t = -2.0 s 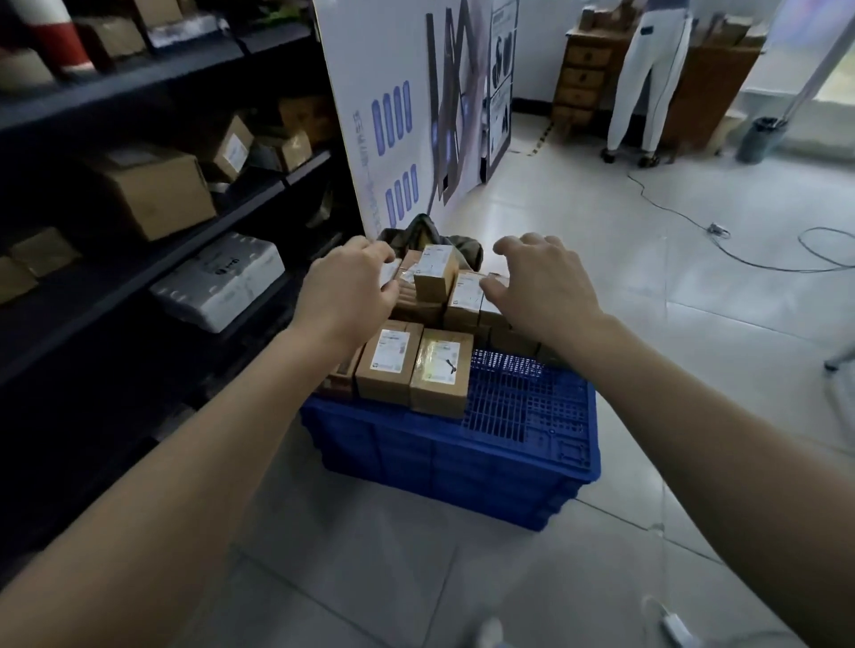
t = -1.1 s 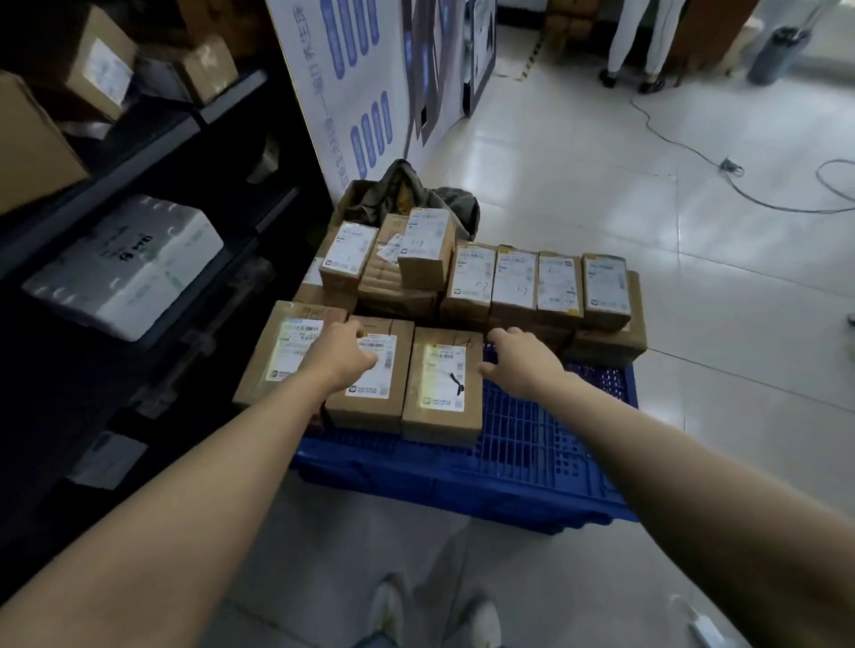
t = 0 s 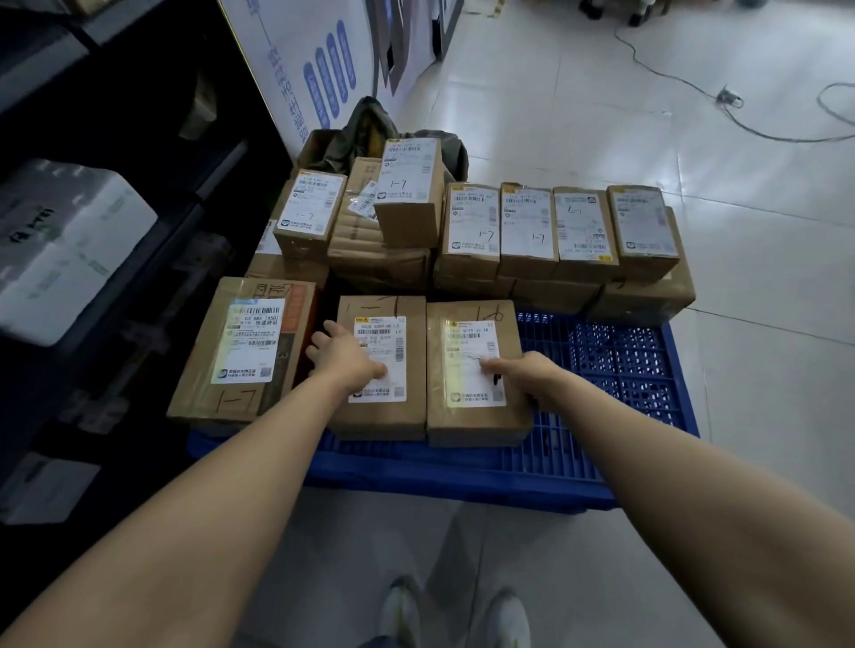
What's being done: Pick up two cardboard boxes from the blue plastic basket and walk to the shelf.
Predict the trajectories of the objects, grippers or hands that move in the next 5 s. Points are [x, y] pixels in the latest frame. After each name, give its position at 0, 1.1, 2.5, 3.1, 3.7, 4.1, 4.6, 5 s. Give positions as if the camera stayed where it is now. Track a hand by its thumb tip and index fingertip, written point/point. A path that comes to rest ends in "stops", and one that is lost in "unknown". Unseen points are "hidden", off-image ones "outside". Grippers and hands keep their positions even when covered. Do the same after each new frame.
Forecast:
large cardboard box marked 1-7: [379, 366] [340, 172] hidden hidden hidden hidden hidden hidden
taped cardboard box marked 1-6: [476, 370] [549, 172] hidden hidden hidden hidden hidden hidden
left hand: [384, 370]/[329, 324] [335, 185]/[297, 172] unknown
right hand: [479, 366]/[495, 376] [577, 172]/[575, 156] unknown

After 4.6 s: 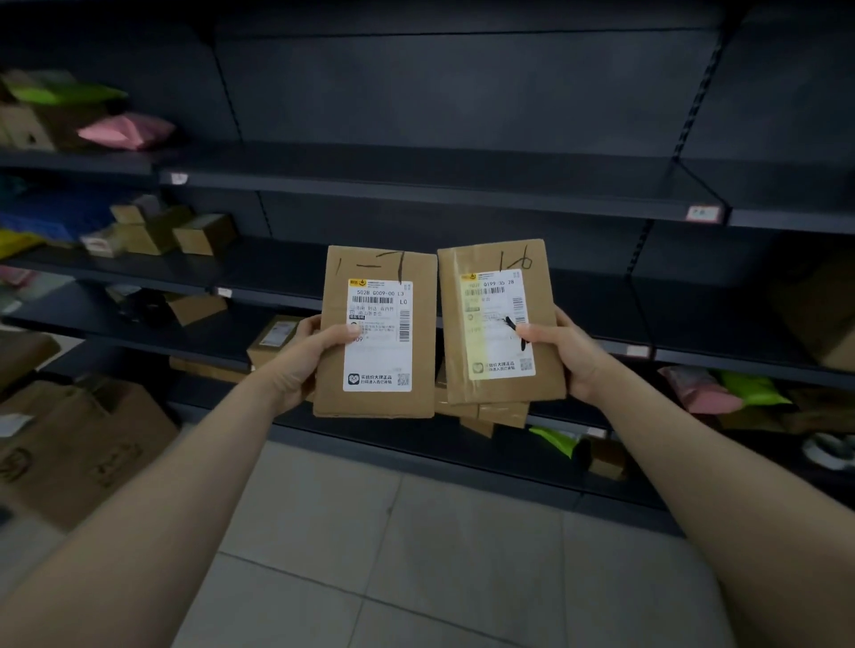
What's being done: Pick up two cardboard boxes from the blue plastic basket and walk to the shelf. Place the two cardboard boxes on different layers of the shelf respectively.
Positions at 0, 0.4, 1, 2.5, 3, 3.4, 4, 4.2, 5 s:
large cardboard box marked 1-7: [377, 331] [319, 252] [188, 221] [110, 206] [166, 252] [214, 245] [258, 250] [261, 255] [167, 195]
taped cardboard box marked 1-6: [500, 322] [423, 207] [280, 149] [214, 139] [197, 136] stops
left hand: [365, 335]/[342, 318] [302, 251]/[281, 247] [160, 208]/[156, 216] [75, 193]/[117, 206] [151, 242]/[179, 256] [207, 237]/[225, 253] [256, 243]/[261, 257] [260, 248]/[260, 258] [233, 183]/[249, 172]
right hand: [512, 335]/[518, 302] [433, 210]/[439, 190] [276, 143]/[286, 139] [221, 112]/[227, 118] [196, 206]/[205, 208] [257, 235]/[266, 225] [279, 237]/[283, 228] [277, 237]/[282, 229] [263, 189]/[277, 179]

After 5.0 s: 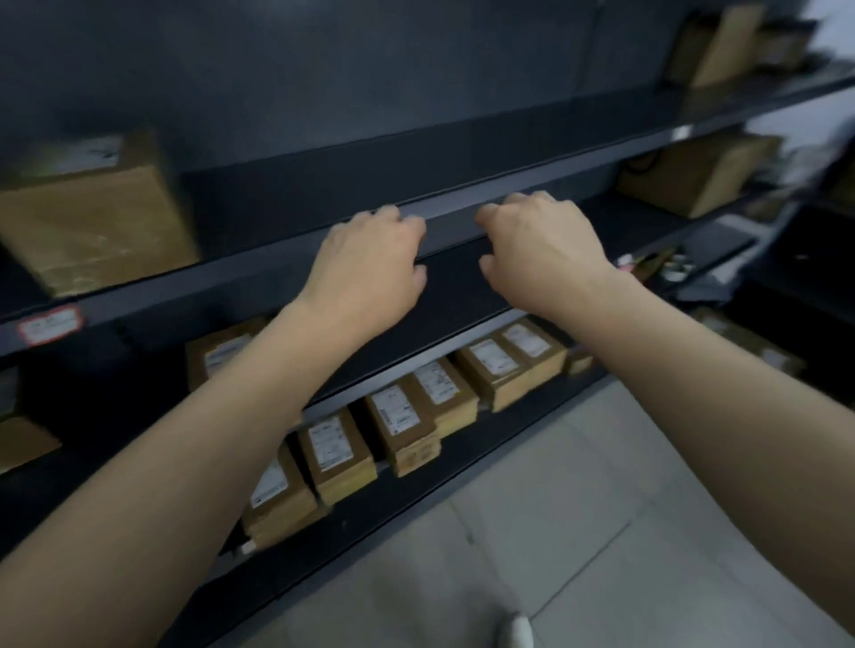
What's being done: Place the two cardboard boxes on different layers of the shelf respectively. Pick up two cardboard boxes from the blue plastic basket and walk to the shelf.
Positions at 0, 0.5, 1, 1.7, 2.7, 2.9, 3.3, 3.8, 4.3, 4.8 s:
left hand: [426, 255]/[416, 230] outside unknown
right hand: [490, 241]/[484, 220] outside unknown

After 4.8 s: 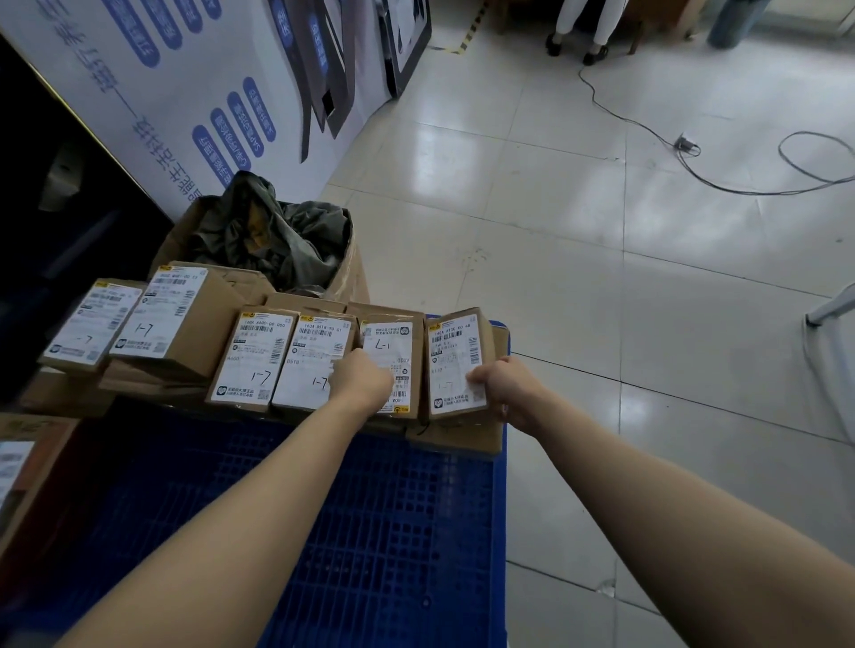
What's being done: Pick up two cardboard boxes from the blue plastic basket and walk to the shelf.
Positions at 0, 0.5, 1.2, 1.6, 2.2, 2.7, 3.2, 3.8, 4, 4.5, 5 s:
small cardboard box with inverted 1-7 label: [390, 365] [399, 373] [270, 160] hidden hidden hidden hidden hidden hidden hidden hidden
small cardboard box with white label: [458, 365] [467, 372] [407, 142] hidden hidden hidden hidden hidden hidden hidden hidden
left hand: [381, 373]/[376, 369] [400, 390]/[370, 375] [239, 168]/[193, 156] unknown
right hand: [470, 378]/[484, 367] [478, 385]/[482, 376] [430, 189]/[441, 176] unknown

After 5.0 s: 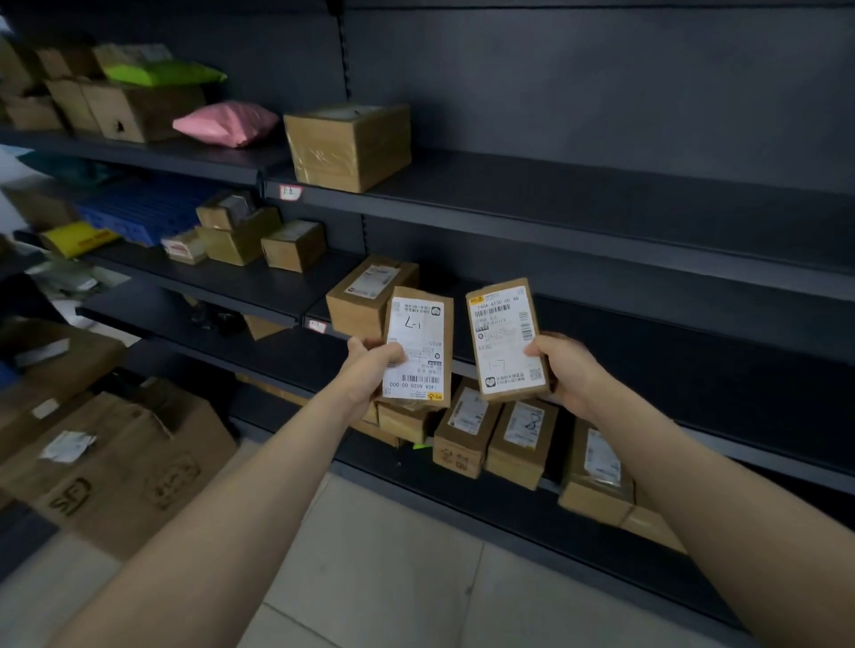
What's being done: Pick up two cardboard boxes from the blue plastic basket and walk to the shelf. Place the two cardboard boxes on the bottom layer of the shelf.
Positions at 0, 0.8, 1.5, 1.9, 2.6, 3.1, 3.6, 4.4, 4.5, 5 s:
small cardboard box with inverted 1-7 label: [418, 347] [422, 304] [430, 310] [429, 309] [431, 285] hidden hidden hidden hidden hidden
small cardboard box with white label: [506, 339] [491, 318] [478, 327] [471, 322] [478, 311] [478, 311] hidden hidden hidden hidden
left hand: [403, 358]/[385, 343] [421, 310]/[412, 310] [426, 313]/[411, 313] [421, 314]/[416, 312] [526, 306]/[534, 304] outside unknown
right hand: [526, 352]/[521, 338] [499, 326]/[496, 324] [485, 330]/[482, 335] [476, 325]/[474, 331] [540, 326]/[549, 331] outside unknown

